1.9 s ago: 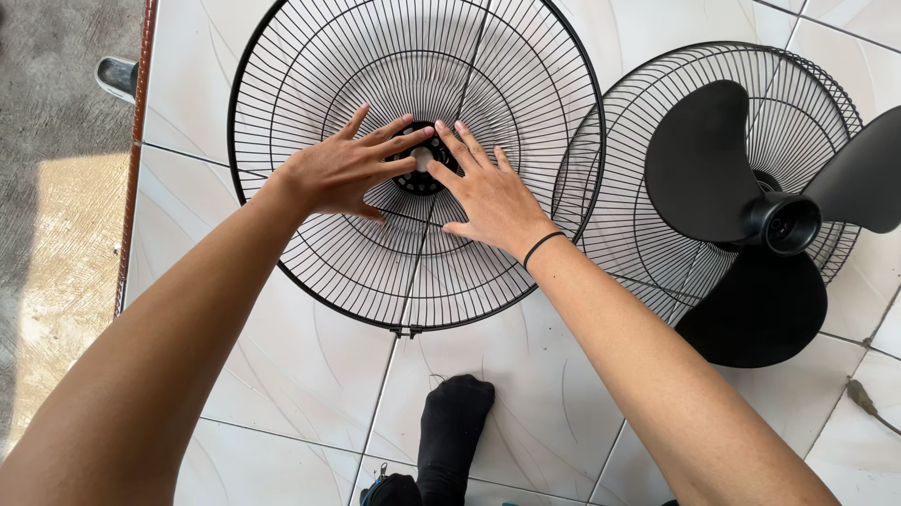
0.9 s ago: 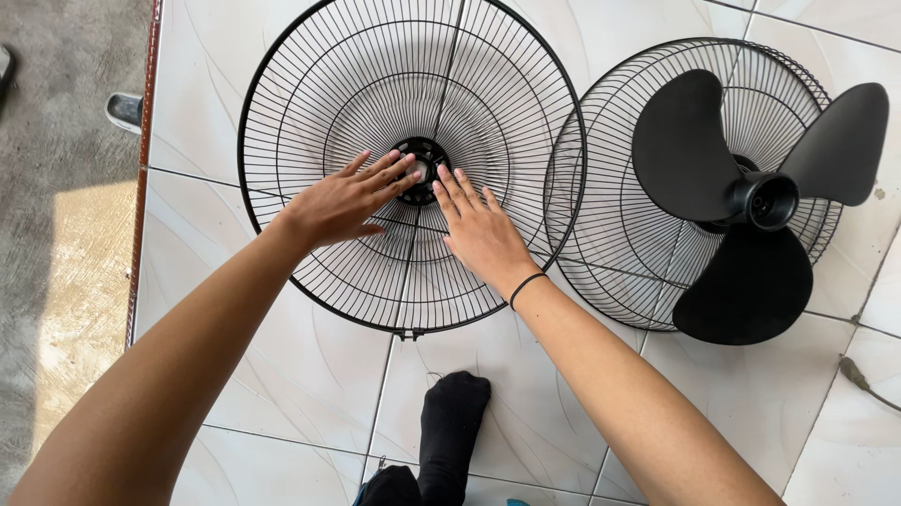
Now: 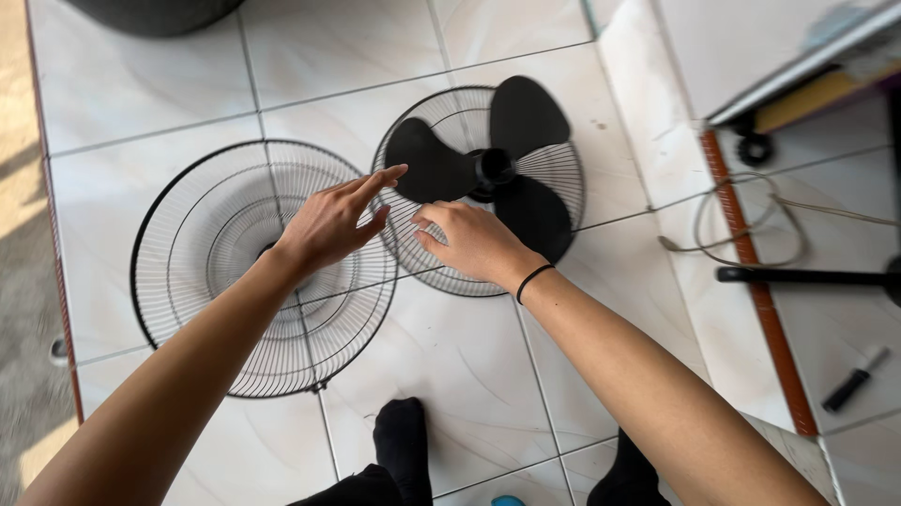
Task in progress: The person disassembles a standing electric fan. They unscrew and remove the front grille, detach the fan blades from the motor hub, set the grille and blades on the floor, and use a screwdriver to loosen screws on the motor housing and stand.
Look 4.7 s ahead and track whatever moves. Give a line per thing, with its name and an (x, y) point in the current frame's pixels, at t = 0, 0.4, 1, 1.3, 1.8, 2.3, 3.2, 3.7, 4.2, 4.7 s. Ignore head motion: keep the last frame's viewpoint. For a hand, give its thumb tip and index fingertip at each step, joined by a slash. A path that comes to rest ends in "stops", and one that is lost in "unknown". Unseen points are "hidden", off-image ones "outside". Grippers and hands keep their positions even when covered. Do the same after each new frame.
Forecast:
black-handled screwdriver: (853, 382) (853, 382) (853, 382) (853, 382) (853, 382) (853, 382) (853, 382) (812, 379) outside outside
left hand: (391, 209)/(402, 165) (559, 169)/(615, 112) outside outside outside outside outside outside outside outside
right hand: (418, 236)/(419, 225) (596, 215)/(590, 201) outside outside outside outside (806, 367)/(822, 375) (776, 361)/(796, 361) outside outside

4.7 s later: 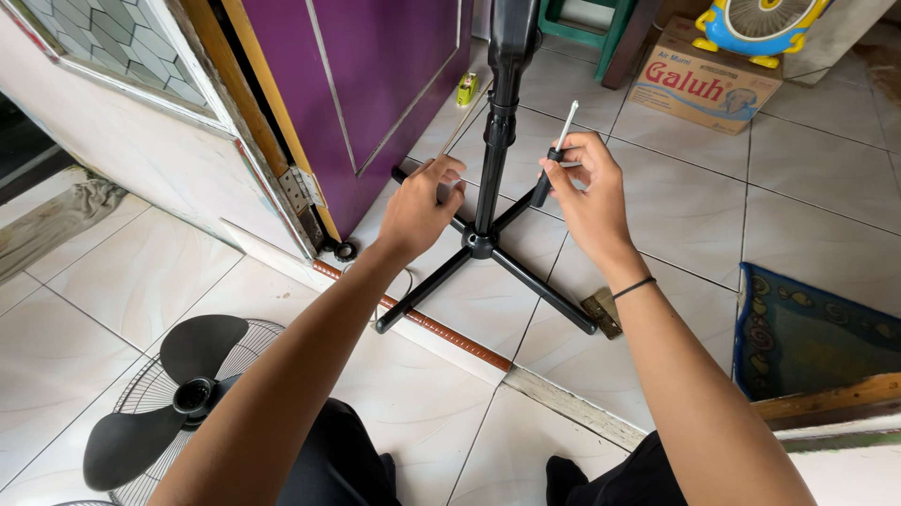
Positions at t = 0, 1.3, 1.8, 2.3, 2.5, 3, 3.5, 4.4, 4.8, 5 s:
black-handled screwdriver: (553, 156) (547, 152) (563, 161) (564, 161) (568, 159) (567, 161) (570, 174) outside outside outside
left hand: (458, 190)/(459, 171) (436, 231)/(429, 222) (552, 22)/outside (542, 18)/outside (543, 20)/outside (548, 27)/outside outside outside outside outside
right hand: (544, 162)/(554, 150) (542, 155)/(548, 143) (557, 160)/(564, 154) (559, 158)/(565, 152) (561, 156)/(567, 150) (562, 160)/(568, 153) (569, 173)/(569, 163) outside outside outside

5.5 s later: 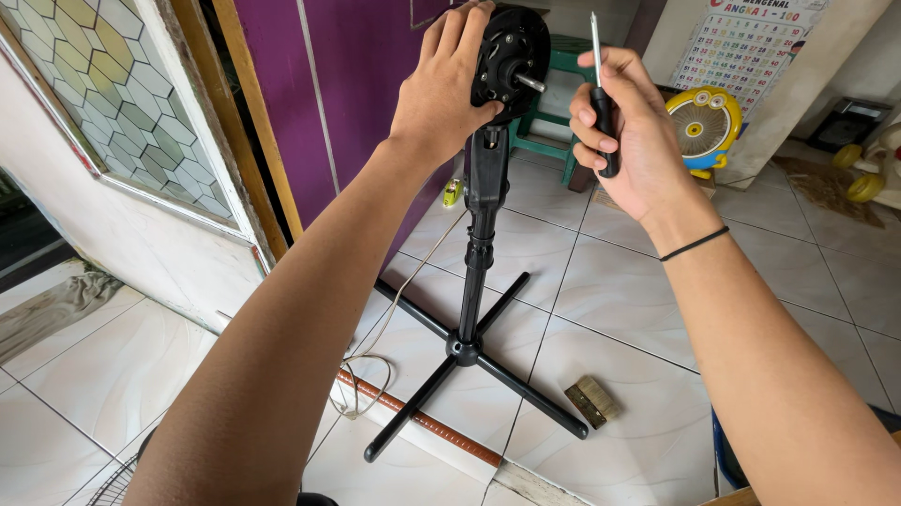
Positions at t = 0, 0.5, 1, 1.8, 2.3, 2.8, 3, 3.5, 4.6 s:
black-handled screwdriver: (600, 96) (604, 103) (579, 60) (554, 57) (557, 59) (553, 57) (553, 55) (547, 49) (551, 36)
right hand: (607, 70)/(590, 72) (597, 83)/(590, 67) (569, 73)/(555, 47) (556, 68)/(545, 51) (557, 66)/(546, 49) (552, 62)/(541, 48) (550, 59)/(539, 43) (542, 53)/(539, 42) (576, 59)/(541, 21)

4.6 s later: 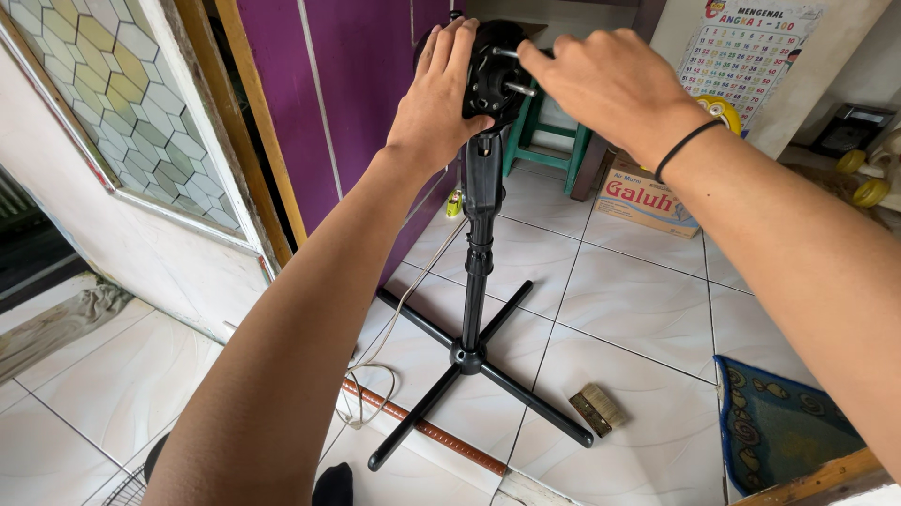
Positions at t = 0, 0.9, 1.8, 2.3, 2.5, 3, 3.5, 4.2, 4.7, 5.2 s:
black-handled screwdriver: (541, 55) (548, 59) (548, 62) (556, 64) (557, 56) (553, 71) (547, 77) (547, 84) (550, 85) (550, 78)
right hand: (565, 75)/(530, 41) (550, 39)/(561, 21) (566, 42)/(573, 52) (570, 42)/(578, 50) (567, 53)/(580, 57) (561, 66)/(567, 62) (561, 76)/(556, 72) (565, 84)/(562, 78) (565, 79)/(565, 74) (557, 76)/(564, 78)

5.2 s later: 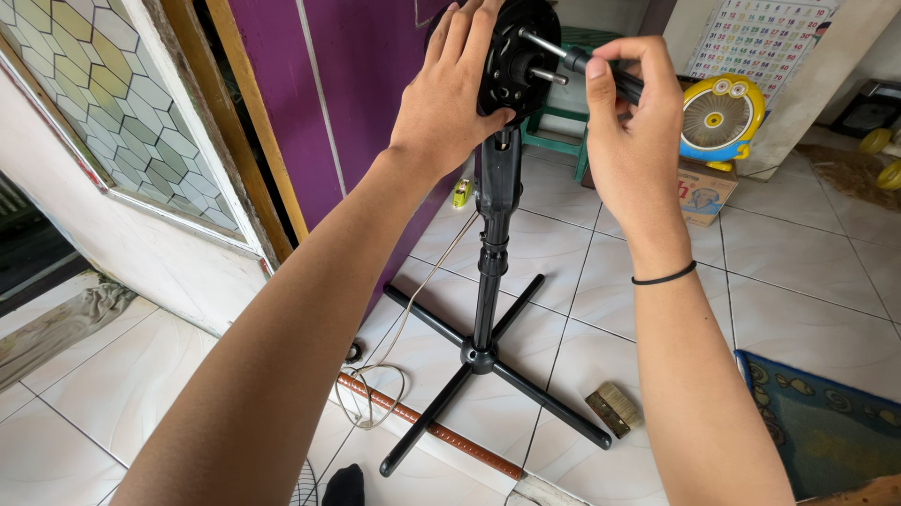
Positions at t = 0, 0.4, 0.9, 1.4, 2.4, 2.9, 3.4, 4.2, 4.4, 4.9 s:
black-handled screwdriver: (581, 63) (582, 38) (579, 48) (572, 43) (574, 39) (570, 43) (573, 37) (581, 38) stops
right hand: (590, 60)/(598, 62) (597, 36)/(595, 38) (587, 68)/(592, 47) (585, 41)/(594, 50) (585, 42)/(592, 23) (582, 19)/(579, 25) (589, 42)/(590, 23) (591, 29)/(593, 13) (603, 21)/(591, 30) (592, 39)/(592, 29)

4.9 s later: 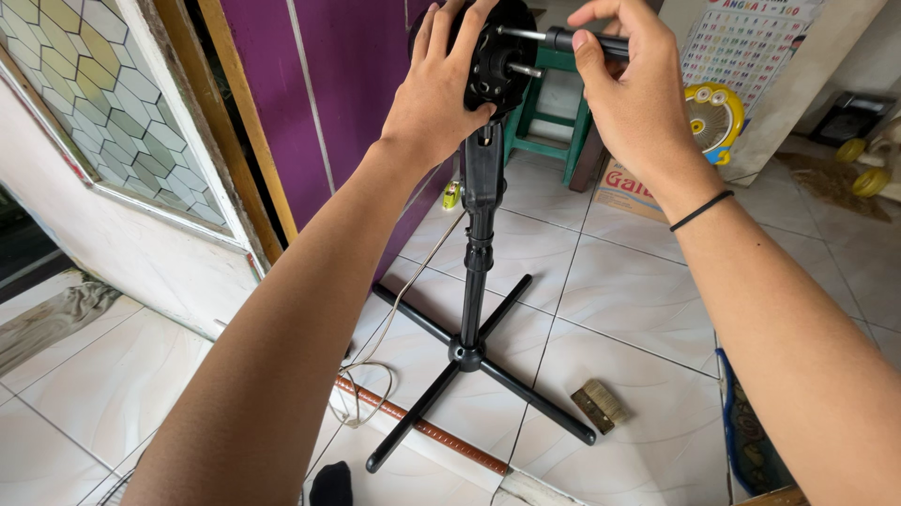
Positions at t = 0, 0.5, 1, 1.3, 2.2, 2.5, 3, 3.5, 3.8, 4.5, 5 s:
right hand: (573, 40)/(574, 31) (573, 31)/(571, 42) (571, 40)/(571, 35) (574, 33)/(572, 43) (563, 47)/(574, 33) (562, 51)/(567, 37) (563, 59)/(567, 39) (562, 29)/(571, 34) (562, 38)/(568, 39) (565, 49)/(572, 38) (565, 48)/(566, 48)

